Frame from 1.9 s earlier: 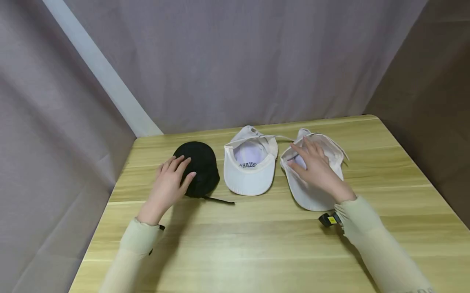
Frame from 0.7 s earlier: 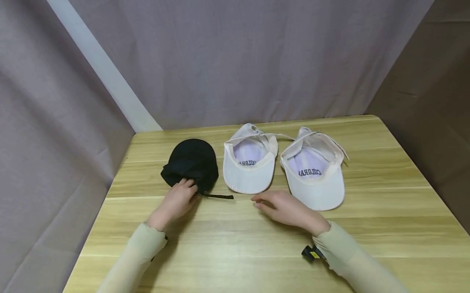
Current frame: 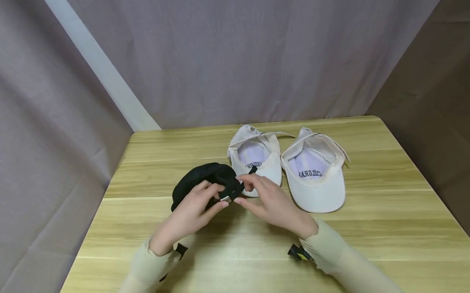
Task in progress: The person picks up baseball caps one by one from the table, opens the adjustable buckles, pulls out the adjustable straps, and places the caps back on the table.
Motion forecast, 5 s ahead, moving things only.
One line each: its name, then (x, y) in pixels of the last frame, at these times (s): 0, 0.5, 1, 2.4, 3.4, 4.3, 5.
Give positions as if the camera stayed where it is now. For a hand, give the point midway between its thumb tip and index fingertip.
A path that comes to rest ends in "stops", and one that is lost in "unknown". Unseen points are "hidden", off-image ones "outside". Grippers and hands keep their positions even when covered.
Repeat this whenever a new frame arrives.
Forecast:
black baseball cap: (205, 183) (205, 187) (202, 186) (209, 187) (211, 186) (214, 184) (219, 181)
left hand: (235, 197) (234, 200) (226, 194) (239, 202) (240, 198) (239, 197) (255, 202)
right hand: (244, 191) (241, 194) (241, 195) (249, 192) (250, 190) (256, 185) (263, 178)

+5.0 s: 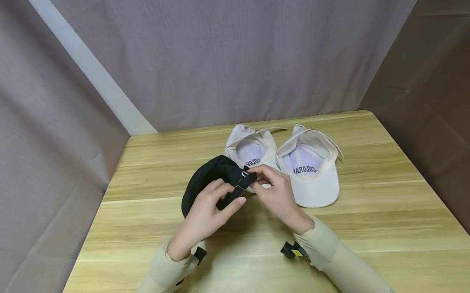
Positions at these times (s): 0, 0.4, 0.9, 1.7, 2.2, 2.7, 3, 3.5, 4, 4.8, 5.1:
black baseball cap: (213, 180) (212, 180) (210, 177) (210, 178) (213, 181) (215, 182) (213, 184) (215, 189) (213, 192) stops
left hand: (249, 198) (246, 196) (240, 188) (239, 187) (244, 186) (243, 189) (244, 190) (243, 197) (244, 197) (244, 192) (244, 192)
right hand: (256, 176) (258, 169) (255, 178) (246, 180) (251, 178) (254, 176) (251, 180) (253, 183) stops

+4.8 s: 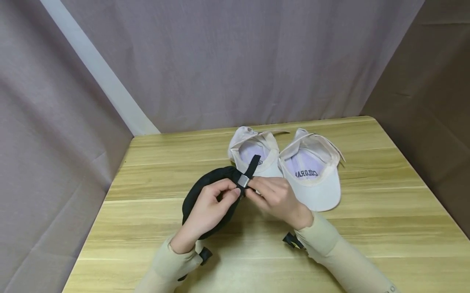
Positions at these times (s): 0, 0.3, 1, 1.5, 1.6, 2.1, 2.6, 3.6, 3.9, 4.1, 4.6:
black baseball cap: (213, 193) (213, 193) (211, 194) (211, 195) (211, 195) (211, 196) (212, 195) (212, 192) (207, 183) (205, 173) (204, 170)
left hand: (247, 193) (247, 194) (247, 194) (248, 194) (248, 195) (246, 200) (243, 207) (190, 177) (177, 158) (168, 147) (162, 128)
right hand: (255, 186) (256, 185) (255, 187) (255, 188) (256, 188) (257, 185) (258, 184) (262, 179) (254, 167) (245, 155) (231, 141)

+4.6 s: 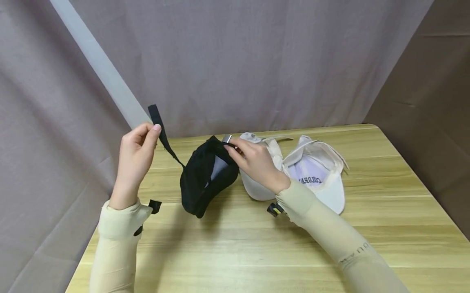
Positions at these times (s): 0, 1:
black baseball cap: (209, 175) (195, 174)
right hand: (235, 147) (208, 139)

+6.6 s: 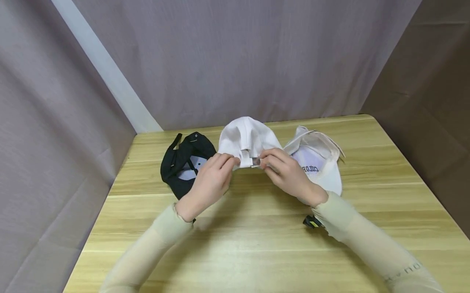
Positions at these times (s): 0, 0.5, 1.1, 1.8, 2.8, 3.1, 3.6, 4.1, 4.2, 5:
white baseball cap: (248, 142) (248, 158) (249, 164) (250, 165) (247, 162) (247, 160) (253, 158) stops
left hand: (242, 164) (254, 187) (257, 189) (254, 188) (249, 182) (246, 181) (249, 177) (247, 170) (248, 170) (253, 178)
right hand: (270, 166) (267, 182) (268, 191) (269, 190) (268, 184) (270, 182) (270, 187) (264, 191) (263, 183) (265, 172)

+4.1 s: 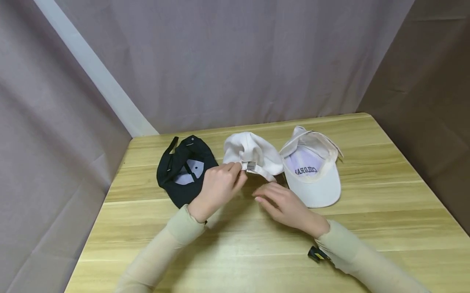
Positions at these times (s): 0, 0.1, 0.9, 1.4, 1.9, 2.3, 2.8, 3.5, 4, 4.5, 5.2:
white baseball cap: (252, 155) (251, 155) (252, 158) (249, 160) (250, 160) (248, 160) (248, 161) (246, 160) (244, 160) stops
left hand: (246, 173) (246, 173) (251, 181) (248, 183) (250, 184) (252, 183) (249, 185) (247, 183) (246, 185) stops
right hand: (263, 194) (262, 185) (263, 174) (263, 175) (264, 174) (264, 176) (265, 177) (261, 178) (260, 179) (263, 181) (261, 183)

